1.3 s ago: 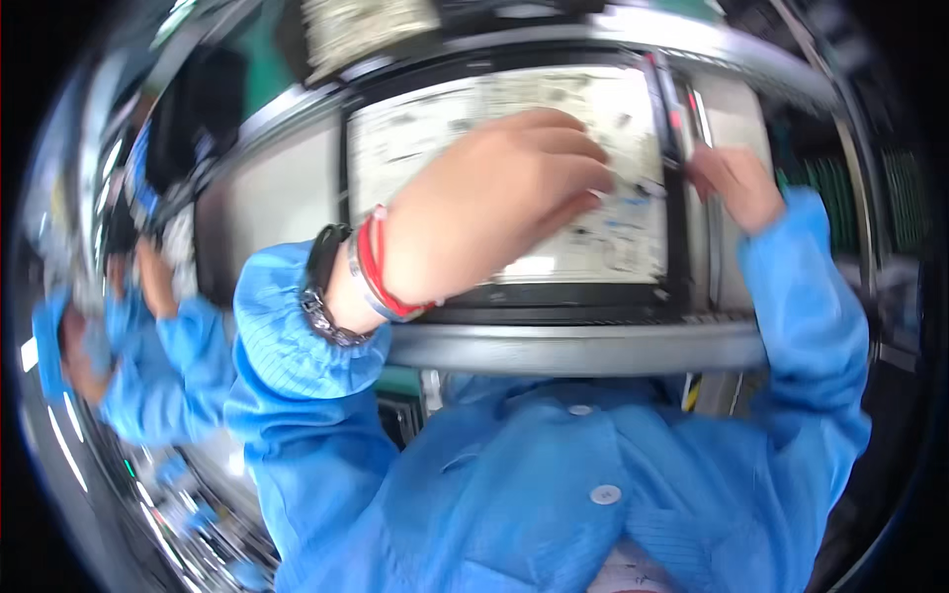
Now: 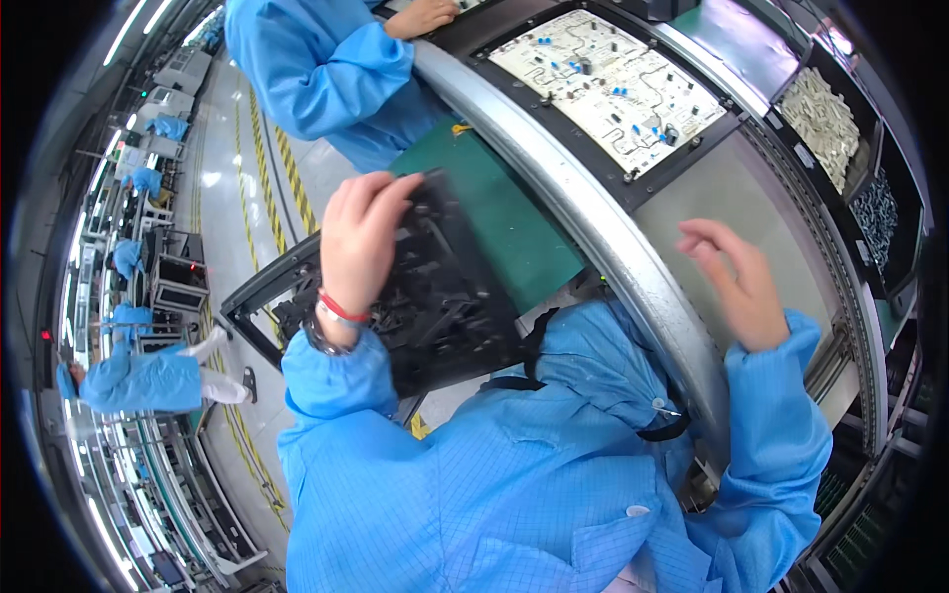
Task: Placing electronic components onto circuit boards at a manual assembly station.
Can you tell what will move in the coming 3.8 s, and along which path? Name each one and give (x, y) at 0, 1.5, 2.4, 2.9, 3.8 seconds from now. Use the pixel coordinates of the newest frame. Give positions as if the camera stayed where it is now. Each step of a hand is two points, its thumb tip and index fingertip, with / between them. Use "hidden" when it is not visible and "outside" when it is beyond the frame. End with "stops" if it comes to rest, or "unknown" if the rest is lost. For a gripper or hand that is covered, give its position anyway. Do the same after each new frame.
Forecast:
black board carrier tray: (423, 289) (837, 318) (856, 367) (851, 389) (846, 374)
left hand: (400, 210)/(411, 177) (809, 193)/(805, 218) (822, 241)/(818, 252) (826, 262)/(819, 277) (824, 247)/(821, 264)
right hand: (701, 243)/(688, 232) (867, 395)/(856, 386) unknown

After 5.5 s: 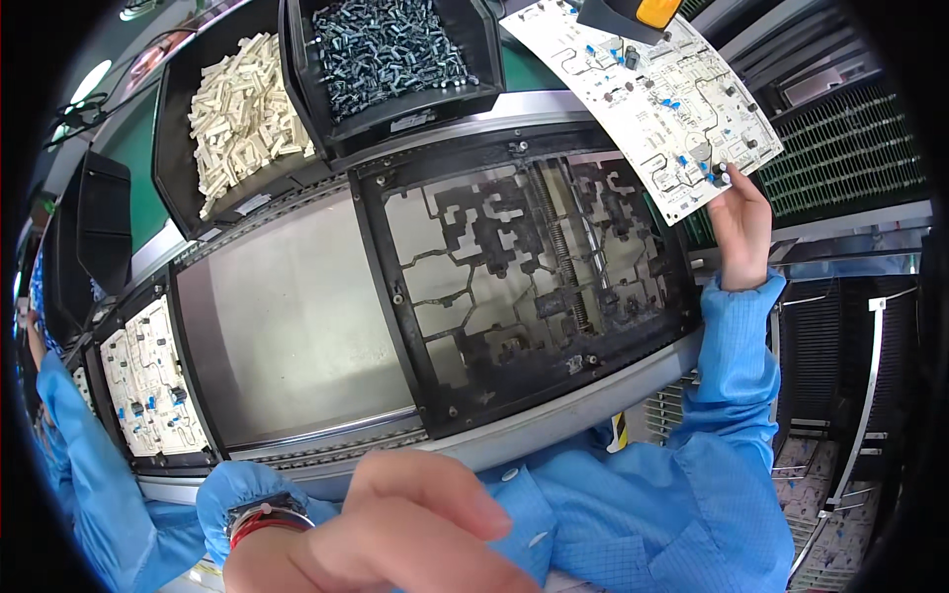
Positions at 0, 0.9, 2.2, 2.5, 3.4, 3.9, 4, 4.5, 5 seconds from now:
white circuit board: (645, 104) (670, 113) (714, 156) (678, 228) (552, 263) (518, 270) (516, 270) (514, 265) (524, 258)
right hand: (729, 163)/(718, 143) (725, 184)/(715, 161) (758, 227)/(741, 202) (782, 280)/(759, 260) (682, 216)/(654, 213) (629, 242)/(646, 195) (627, 242)/(646, 196) (648, 232)/(645, 191) (651, 166)/(652, 154)

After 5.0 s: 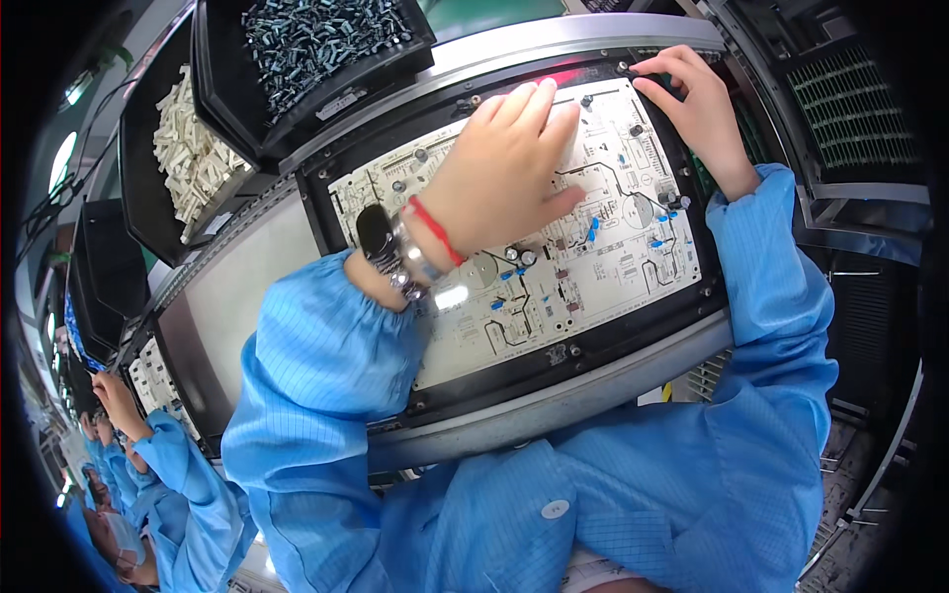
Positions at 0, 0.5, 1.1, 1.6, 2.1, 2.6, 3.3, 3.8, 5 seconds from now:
white circuit board: (522, 225) (526, 231) (509, 258) (499, 258) stops
left hand: (575, 190)/(575, 119) (583, 185)/(579, 119) (413, 439)/(427, 393) (407, 400)/(419, 366) (399, 383)/(408, 354) (336, 276)/(347, 249) (323, 240)/(338, 207) (296, 264)/(317, 229) (222, 220)/(213, 200)
right hand: (640, 81)/(638, 67) (641, 106)/(641, 86) (591, 353)/(578, 349) (700, 291)/(682, 264) (722, 281)/(696, 266) (723, 288)/(702, 283) (601, 198)/(566, 185) (478, 134)/(458, 129) (363, 155)/(352, 143)

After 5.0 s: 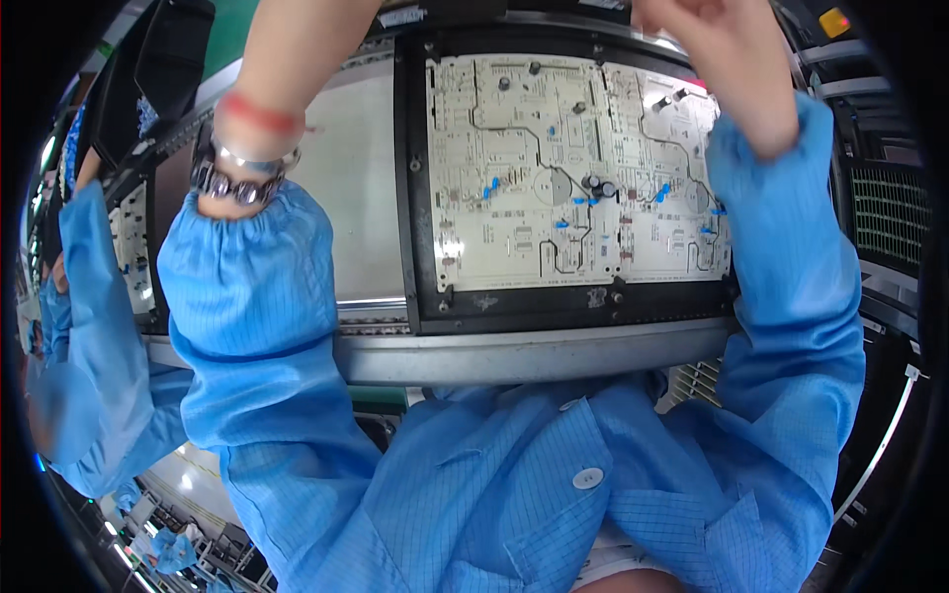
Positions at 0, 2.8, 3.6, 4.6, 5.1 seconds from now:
small black component: hidden hidden (673, 212) (659, 223) (632, 220)
white plastic connector: hidden hidden outside outside (712, 88)
left hand: outside outside outside outside (728, 52)/(721, 52)
right hand: outside outside (698, 218)/(699, 203) (699, 242)/(700, 224) (785, 168)/(780, 151)

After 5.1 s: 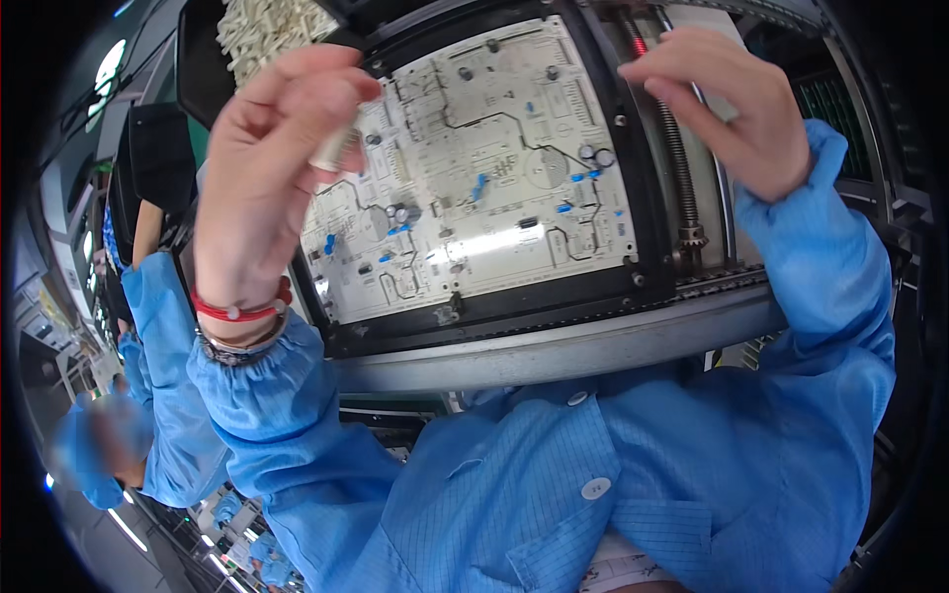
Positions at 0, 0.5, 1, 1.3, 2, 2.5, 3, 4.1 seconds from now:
black board carrier tray: hidden hidden hidden hidden hidden (408, 455) (428, 471) (509, 308)
white plastic connector: (335, 144) (582, 89) hidden hidden hidden hidden hidden hidden
left hand: (322, 91)/(356, 68) (582, 112)/(592, 72) (573, 108)/(584, 58) (571, 110)/(590, 60) (236, 359)/(207, 314) (341, 449)/(335, 452) (333, 470)/(329, 467) (294, 403)/(307, 333)
right hand: (661, 96)/(638, 75) (724, 87)/(714, 76) (714, 82)/(705, 68) (715, 83)/(707, 66) (601, 146)/(616, 155) (414, 200)/(446, 197) (407, 258)/(418, 261) (832, 173)/(774, 153)

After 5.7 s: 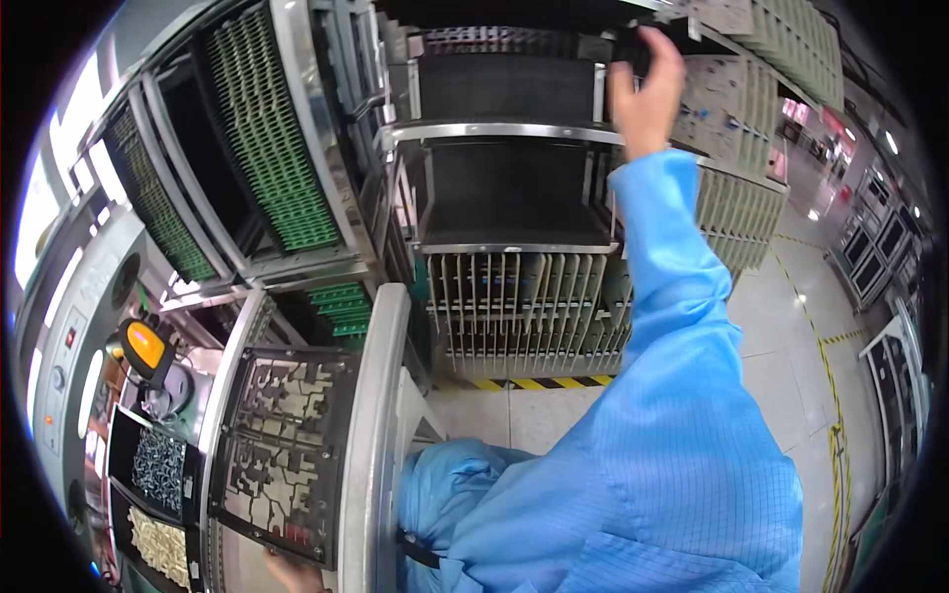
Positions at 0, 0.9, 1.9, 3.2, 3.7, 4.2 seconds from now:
black board carrier tray: (285, 445) (276, 451) (298, 495) (292, 511) (284, 502) (284, 502)
white circuit board: hidden (780, 134) (362, 330) (232, 381) (187, 365) (198, 360)
left hand: (263, 534)/(273, 525) (249, 537)/(264, 536) (253, 567)/(265, 556) (270, 575)/(231, 568) (274, 572)/(222, 562) outside
right hand: (623, 67)/(649, 39) (788, 125)/(788, 122) (522, 303)/(510, 283) (263, 352)/(257, 341) (229, 396)/(227, 380) (221, 365)/(215, 357)

